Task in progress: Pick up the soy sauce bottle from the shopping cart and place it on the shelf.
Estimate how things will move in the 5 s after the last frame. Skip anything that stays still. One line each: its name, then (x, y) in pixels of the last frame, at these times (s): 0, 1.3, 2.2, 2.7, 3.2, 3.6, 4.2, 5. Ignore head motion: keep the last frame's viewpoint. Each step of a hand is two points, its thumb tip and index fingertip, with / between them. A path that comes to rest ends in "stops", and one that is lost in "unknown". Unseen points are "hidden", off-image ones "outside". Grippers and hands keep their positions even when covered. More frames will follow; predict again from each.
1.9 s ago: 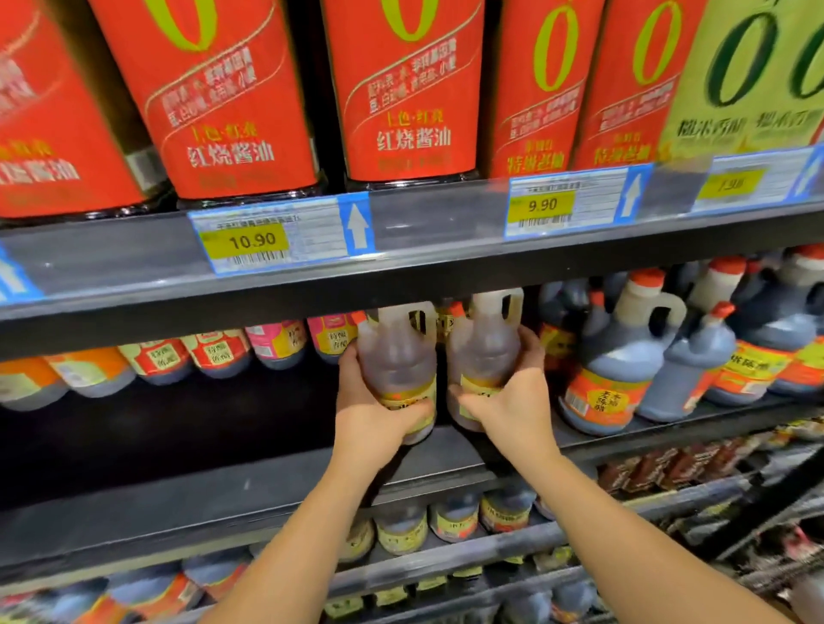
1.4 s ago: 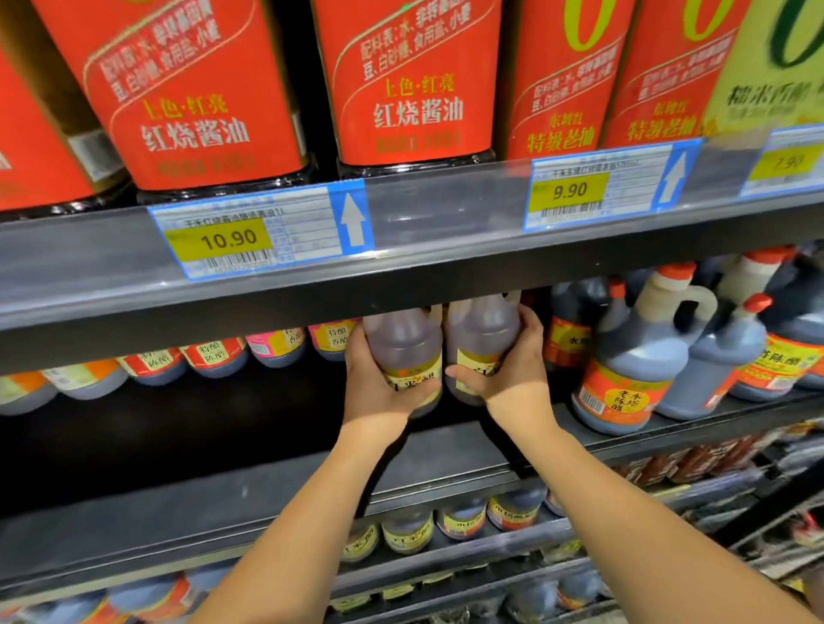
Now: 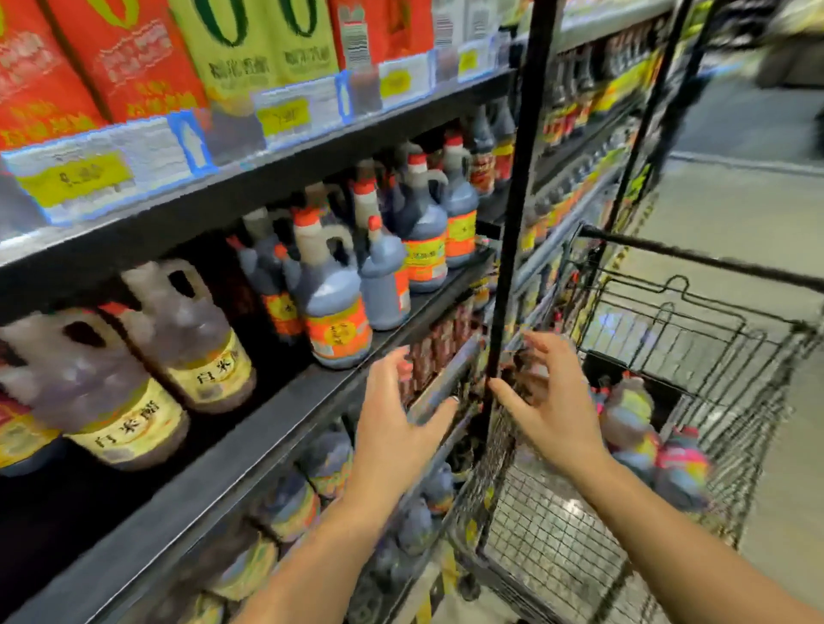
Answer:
white rice vinegar jug with yellow label: hidden (556, 361) (563, 365) (578, 374) (507, 334) (376, 371) (148, 442) (155, 425)
white rice vinegar jug with yellow label: (627, 412) (630, 407) (669, 397) (657, 388) (608, 356) (488, 373) (260, 380) (235, 360)
left hand: (452, 396)/(411, 348) (576, 378)/(555, 344) (581, 383)/(557, 342) (617, 393)/(570, 343) (554, 371)/(506, 305) (441, 428)/(344, 347) (213, 466)/(62, 444) (228, 429)/(99, 435)
right hand: (493, 376)/(517, 333) (616, 387)/(644, 407) (646, 396)/(683, 391) (631, 396)/(675, 369) (570, 374)/(619, 323) (443, 405)/(507, 315) (217, 424)/(293, 314) (191, 391)/(274, 321)

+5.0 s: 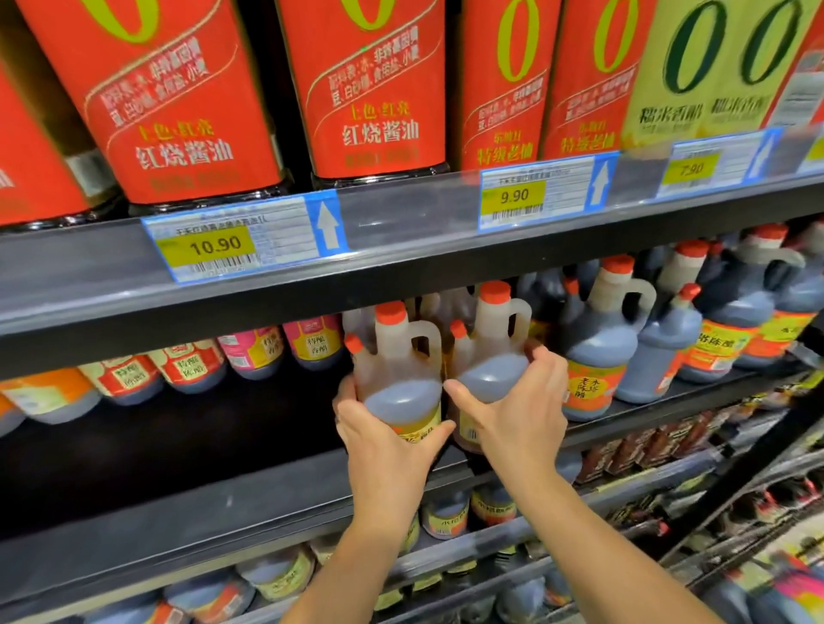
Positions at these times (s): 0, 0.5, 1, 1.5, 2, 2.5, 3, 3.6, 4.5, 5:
black wire shopping cart: (779, 566) (779, 566) (779, 566) (779, 566) (779, 566) (779, 566) (779, 566) (779, 566) outside outside
left hand: (458, 426)/(384, 384) (465, 427)/(386, 364) (451, 469)/(368, 395) (583, 620)/(523, 507) outside outside outside outside outside outside
right hand: (448, 380)/(528, 347) (459, 373)/(522, 357) (478, 404)/(557, 345) (619, 562)/(682, 499) outside unknown

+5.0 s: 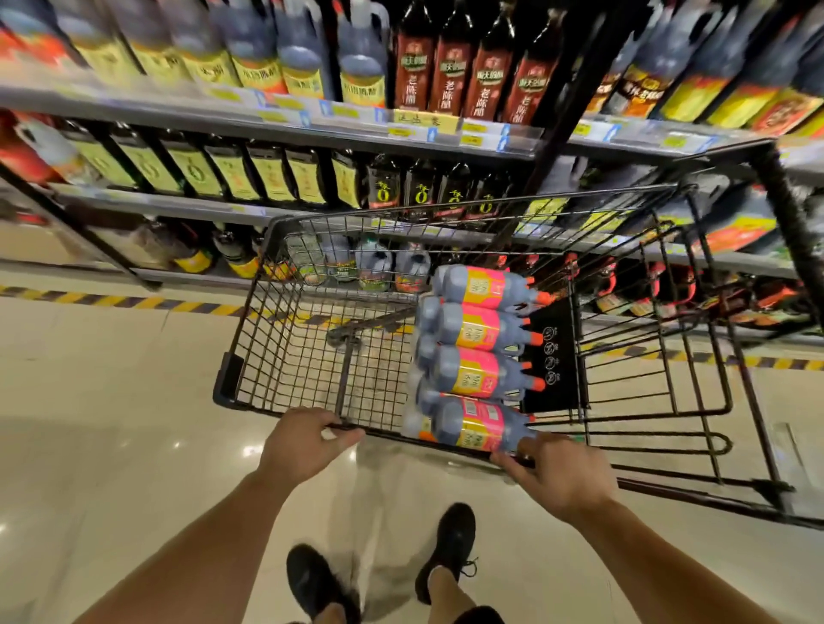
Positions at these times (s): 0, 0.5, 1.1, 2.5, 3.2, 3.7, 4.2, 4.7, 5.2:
black wire shopping cart: (483, 335) (393, 338) (300, 315) (189, 302) stops
dark sauce jug with pink label: (487, 287) (487, 287) (487, 287) (487, 287) (487, 287) (487, 287) (487, 287) (487, 287) (304, 292)
dark sauce jug with pink label: (479, 373) (479, 373) (479, 373) (479, 373) (479, 373) (479, 373) (479, 373) (479, 373) (220, 335)
left hand: (362, 429)/(346, 427) (256, 424)/(240, 429) (135, 403)/(141, 402) outside outside/(12, 212) outside/(31, 173) outside/(43, 166) (123, 215)/(157, 206) (226, 278)/(269, 245)
right hand: (497, 457)/(532, 466) (372, 458)/(414, 454) (245, 427)/(306, 420) (30, 377)/(68, 379) (30, 270)/(41, 284) outside/(18, 223) outside (147, 296)/(167, 327) (226, 304)/(241, 367)

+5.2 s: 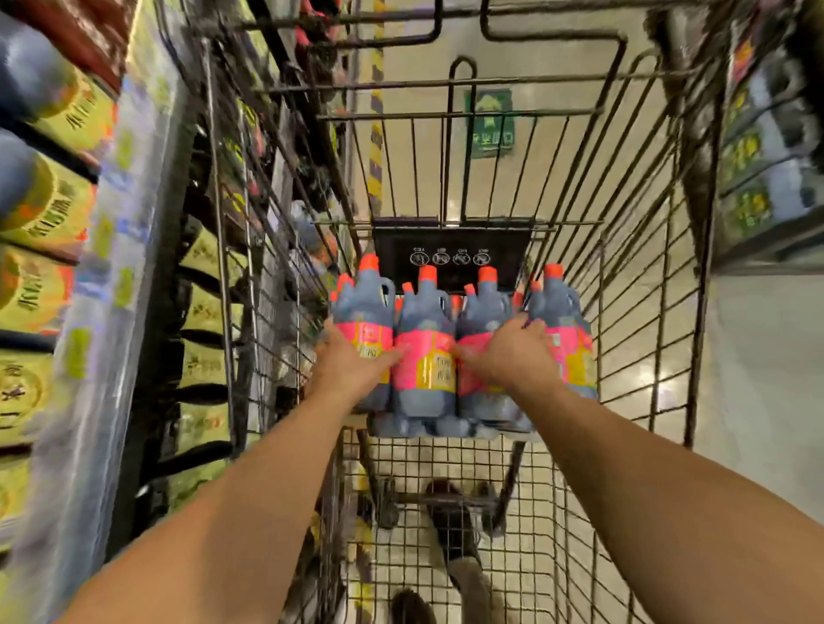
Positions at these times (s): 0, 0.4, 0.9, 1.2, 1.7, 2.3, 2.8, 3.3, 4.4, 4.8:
dark sauce jug with pink label: (364, 335) (359, 334) (329, 384) (131, 507) hidden hidden hidden hidden hidden hidden
dark sauce jug with pink label: (487, 347) (483, 344) (480, 361) (434, 402) hidden hidden hidden hidden hidden hidden
left hand: (410, 349)/(338, 326) (392, 341)/(342, 331) (384, 411)/(310, 356) (257, 581)/(65, 430) unknown
right hand: (448, 343)/(521, 314) (451, 345)/(513, 316) (441, 385)/(498, 335) (361, 479)/(446, 357) unknown

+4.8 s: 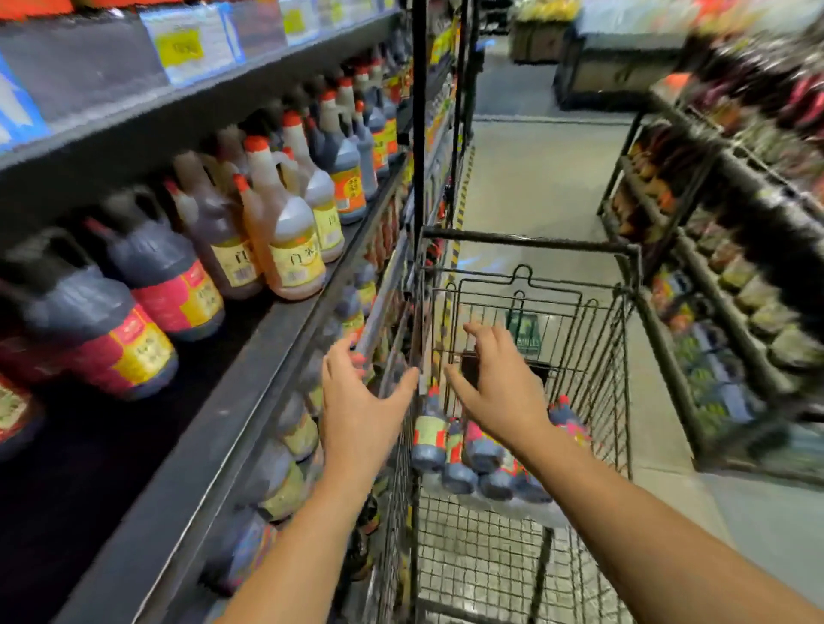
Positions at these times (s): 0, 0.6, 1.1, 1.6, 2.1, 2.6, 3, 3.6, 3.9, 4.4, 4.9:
dark sauce jug with pink label: (483, 444) (483, 444) (481, 433) (476, 439) (465, 480) (442, 468) (393, 425) (221, 360) (186, 377) (187, 354) (191, 342)
dark sauce jug with pink label: (568, 428) (568, 428) (567, 429) (566, 431) (557, 431) (520, 425) (477, 383) (307, 306) (252, 296) (244, 278) (243, 270)
left hand: (413, 365)/(358, 333) (502, 427)/(475, 410) (515, 436)/(476, 408) (509, 437)/(467, 406) (501, 470)/(460, 437) (483, 466)/(437, 431) (438, 435)/(378, 385) (262, 381)/(126, 343) (216, 374)/(65, 351) (225, 355)/(100, 329) (236, 341)/(109, 315)
right hand: (445, 363)/(466, 324) (555, 439)/(578, 422) (552, 448)/(582, 420) (543, 440)/(588, 421) (541, 449)/(576, 423) (494, 437)/(531, 410) (446, 406)/(490, 351) (269, 347)/(326, 258) (222, 341)/(274, 250) (218, 327)/(265, 248) (222, 310)/(271, 242)

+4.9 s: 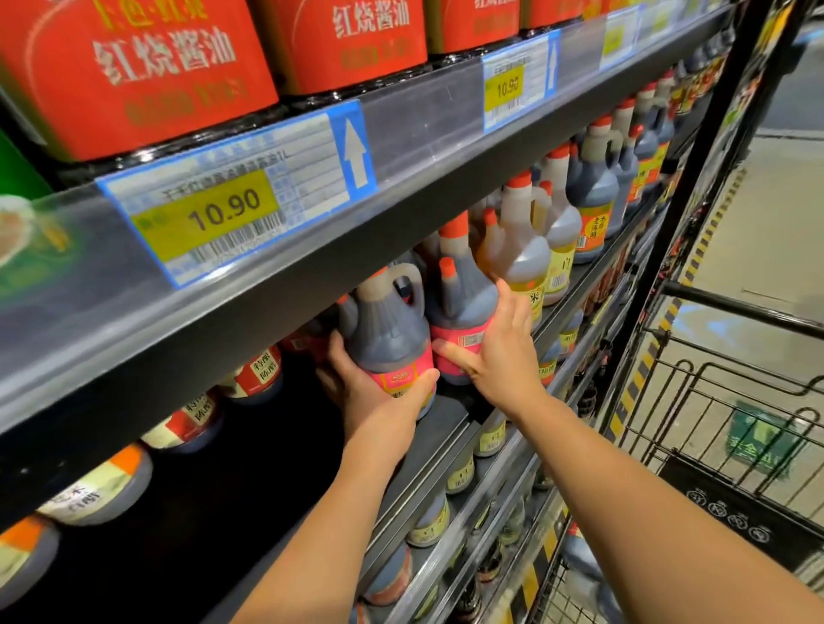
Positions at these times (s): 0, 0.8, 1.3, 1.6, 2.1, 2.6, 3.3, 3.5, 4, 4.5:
dark sauce jug with cream and red label: (679, 613) (679, 613) (679, 613) (679, 613) (679, 613) (679, 613) (689, 613) (684, 611) (716, 617) (668, 538)
left hand: (435, 376)/(346, 323) (462, 433)/(375, 364) (676, 527)/(629, 456) (690, 580)/(659, 530) (650, 573)/(615, 521) (664, 594)/(639, 528) outside/(667, 560) outside/(667, 561) outside/(700, 574) (728, 592)/(667, 516)
right hand: (432, 341)/(495, 280) (519, 386)/(564, 324) (731, 511)/(791, 473) (791, 598)/outside outside outside (789, 613)/outside (815, 613)/outside outside (819, 616)/outside

